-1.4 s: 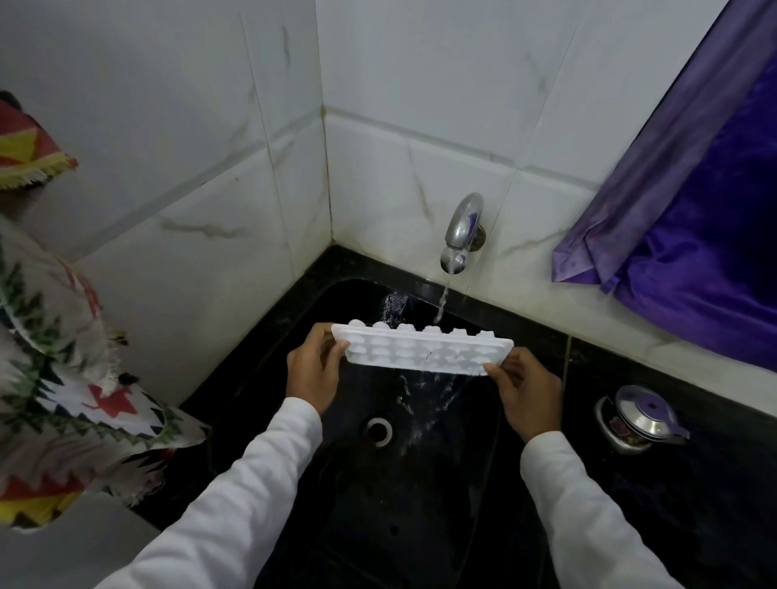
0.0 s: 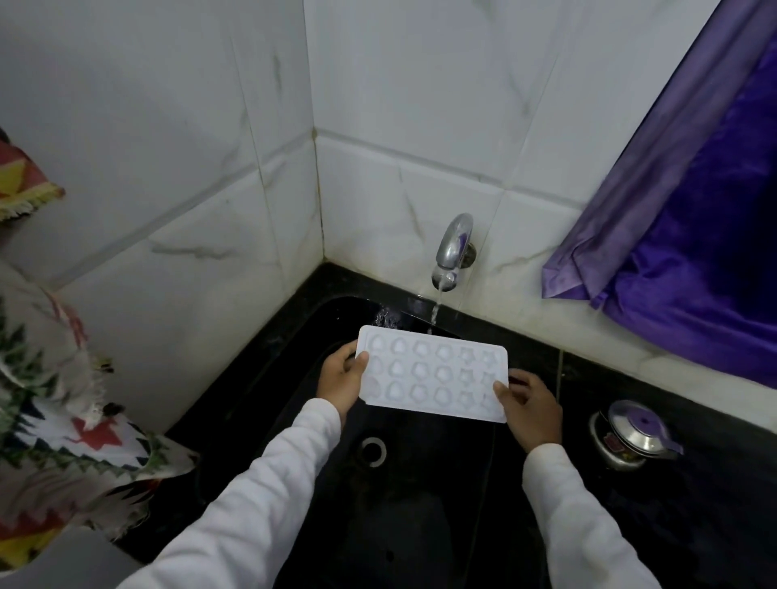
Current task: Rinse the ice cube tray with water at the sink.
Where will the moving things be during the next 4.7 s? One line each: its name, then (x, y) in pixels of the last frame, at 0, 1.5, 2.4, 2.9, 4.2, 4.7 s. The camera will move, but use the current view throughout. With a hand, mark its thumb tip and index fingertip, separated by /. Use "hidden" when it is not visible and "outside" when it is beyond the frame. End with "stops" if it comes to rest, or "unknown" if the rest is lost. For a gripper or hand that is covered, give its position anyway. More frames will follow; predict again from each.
white plastic ice cube tray: (432, 373) (438, 350) (448, 333) (442, 332) (438, 320) (433, 320)
left hand: (364, 354)/(370, 343) (370, 330)/(376, 321) (378, 318)/(383, 312) (372, 317)/(378, 312) stops
right hand: (493, 386)/(503, 376) (434, 341)/(430, 331) (439, 338)/(435, 331) (426, 341)/(429, 337) (418, 348)/(427, 341) (415, 353)/(426, 340)

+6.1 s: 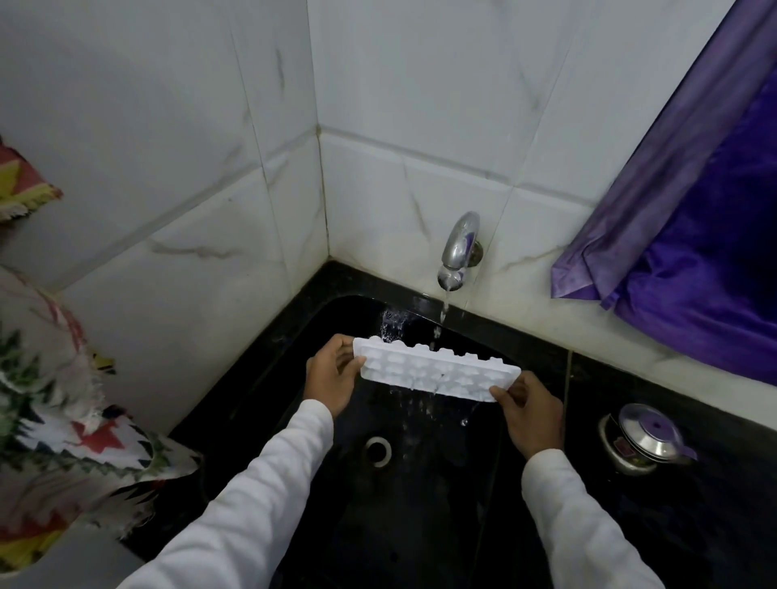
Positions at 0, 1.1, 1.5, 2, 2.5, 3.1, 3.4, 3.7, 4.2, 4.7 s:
white plastic ice cube tray: (435, 369) (450, 365) (466, 354) (471, 351) (473, 353) (472, 347) (476, 333) (470, 333) (475, 335) (471, 324)
left hand: (361, 360)/(362, 350) (384, 349)/(386, 320) (404, 341)/(411, 331) (402, 337)/(414, 326) (404, 335)/(414, 324) (404, 330)/(411, 320) (407, 321)/(416, 314) (403, 319)/(411, 312) stops
right hand: (493, 389)/(505, 391) (515, 374)/(523, 375) (486, 345)/(486, 331) (452, 339)/(442, 332) (452, 335)/(440, 333) (457, 339)/(450, 329) (449, 334)/(437, 334) (447, 333)/(439, 335) (446, 337)/(437, 335) (451, 340)/(443, 340)

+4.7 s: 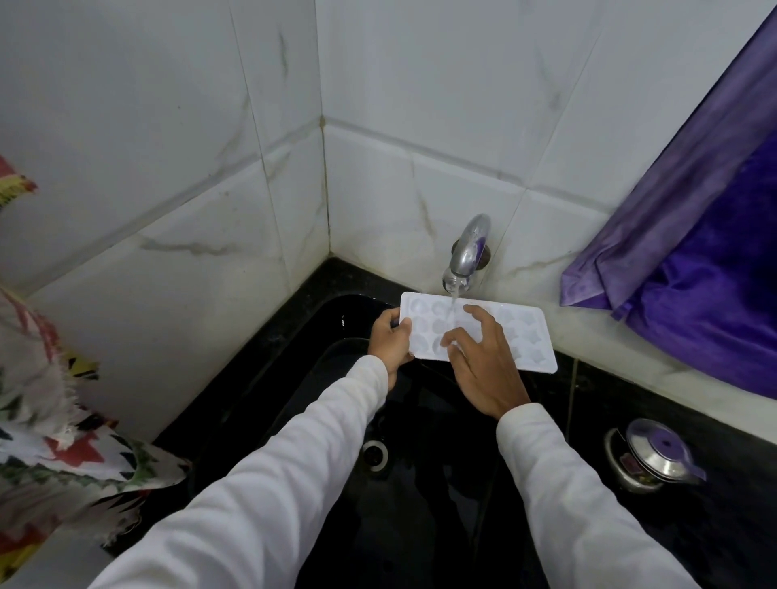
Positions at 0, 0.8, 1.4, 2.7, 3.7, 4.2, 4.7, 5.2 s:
white plastic ice cube tray: (476, 332) (470, 336) (453, 384) (482, 357) (480, 387) (490, 370) (496, 371) (498, 370)
left hand: (406, 320)/(412, 313) (400, 322)/(405, 312) (380, 363)/(388, 354) (372, 352)/(378, 339) (402, 368)/(405, 356) (416, 358)/(420, 350) stops
right hand: (455, 347)/(446, 347) (439, 356)/(432, 356) (511, 399)/(515, 391) (557, 380)/(569, 381) (550, 392)/(549, 390) (560, 372)/(572, 366) (452, 347)/(440, 340) (448, 344)/(434, 341)

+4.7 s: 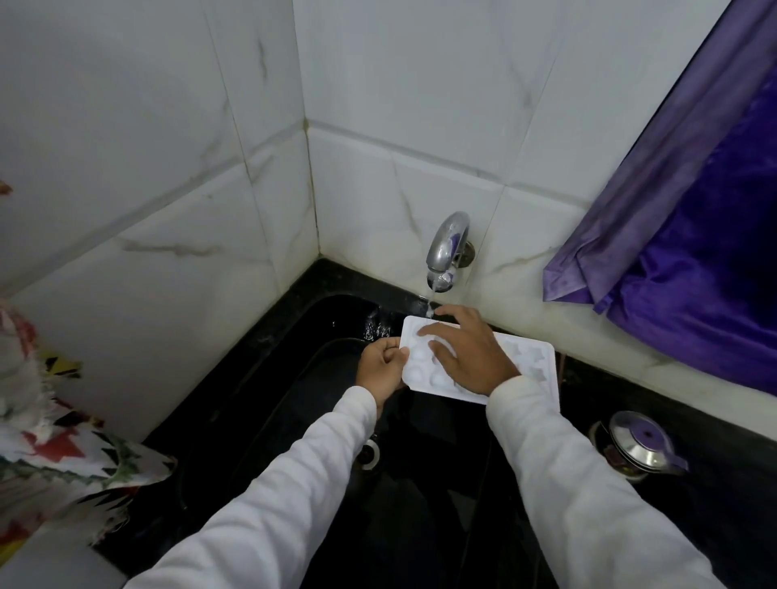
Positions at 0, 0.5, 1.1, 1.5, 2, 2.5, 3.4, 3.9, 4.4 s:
white plastic ice cube tray: (480, 366) (481, 365) (484, 365) (485, 352) (483, 351) (479, 342) (477, 349) (465, 342) (432, 385)
left hand: (404, 352)/(412, 350) (402, 350)/(409, 347) (407, 346)/(416, 342) (411, 332)/(422, 330) (410, 330)/(418, 328) (405, 329)/(412, 325) (406, 333)/(414, 329) (392, 333)/(400, 328) (359, 372)/(361, 367)
right hand: (436, 343)/(425, 337) (431, 340)/(418, 338) (442, 344)/(430, 334) (440, 343)/(423, 339) (438, 342)/(427, 337) (441, 348)/(431, 343) (436, 368)/(416, 361) (514, 355)/(527, 338) (493, 406)/(498, 399)

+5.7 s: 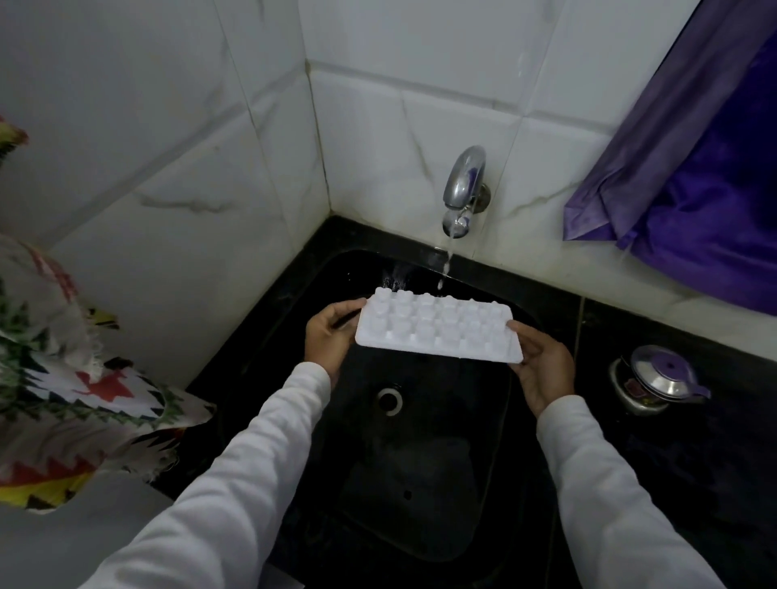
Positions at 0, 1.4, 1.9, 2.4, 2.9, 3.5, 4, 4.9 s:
white plastic ice cube tray: (438, 325) (482, 324) (478, 314) (451, 304) (428, 305) (397, 309) (386, 314) (422, 292)
left hand: (361, 321)/(363, 311) (407, 325)/(410, 297) (402, 315)/(405, 290) (377, 312)/(379, 287) (356, 317)/(354, 292) (326, 335)/(325, 308) (316, 345)/(314, 319) (344, 315)/(348, 286)
right hand: (513, 330)/(506, 322) (546, 341)/(556, 323) (544, 328)/(549, 314) (519, 315)/(521, 300) (495, 311)/(497, 295) (465, 308)/(463, 290) (450, 305)/(449, 290) (486, 296)/(485, 285)

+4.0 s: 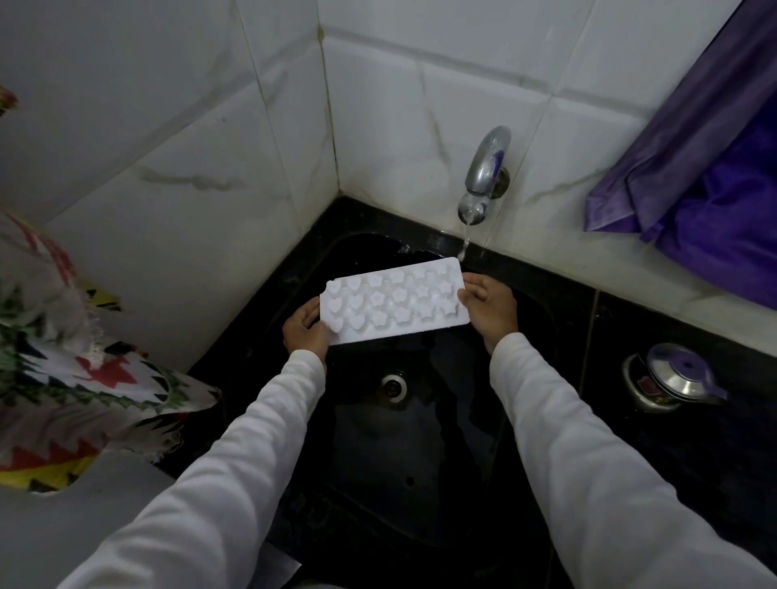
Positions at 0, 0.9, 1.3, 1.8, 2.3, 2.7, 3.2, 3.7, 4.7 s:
white plastic ice cube tray: (395, 301) (433, 279) (448, 278) (466, 281) (481, 287) (495, 287) (487, 292) (455, 312) (417, 304)
left hand: (322, 330)/(321, 303) (352, 300)/(356, 271) (372, 288)/(372, 262) (390, 291)/(393, 257) (406, 295)/(407, 258) (420, 291)/(422, 253) (414, 295)/(413, 257) (383, 323)/(381, 287) (357, 322)/(342, 290)
right hand: (461, 294)/(461, 278) (499, 286)/(498, 275) (516, 289)/(513, 279) (532, 296)/(534, 284) (548, 306)/(553, 293) (559, 312)/(566, 300) (552, 316)/(559, 302) (523, 331)/(527, 314) (480, 313)/(485, 292)

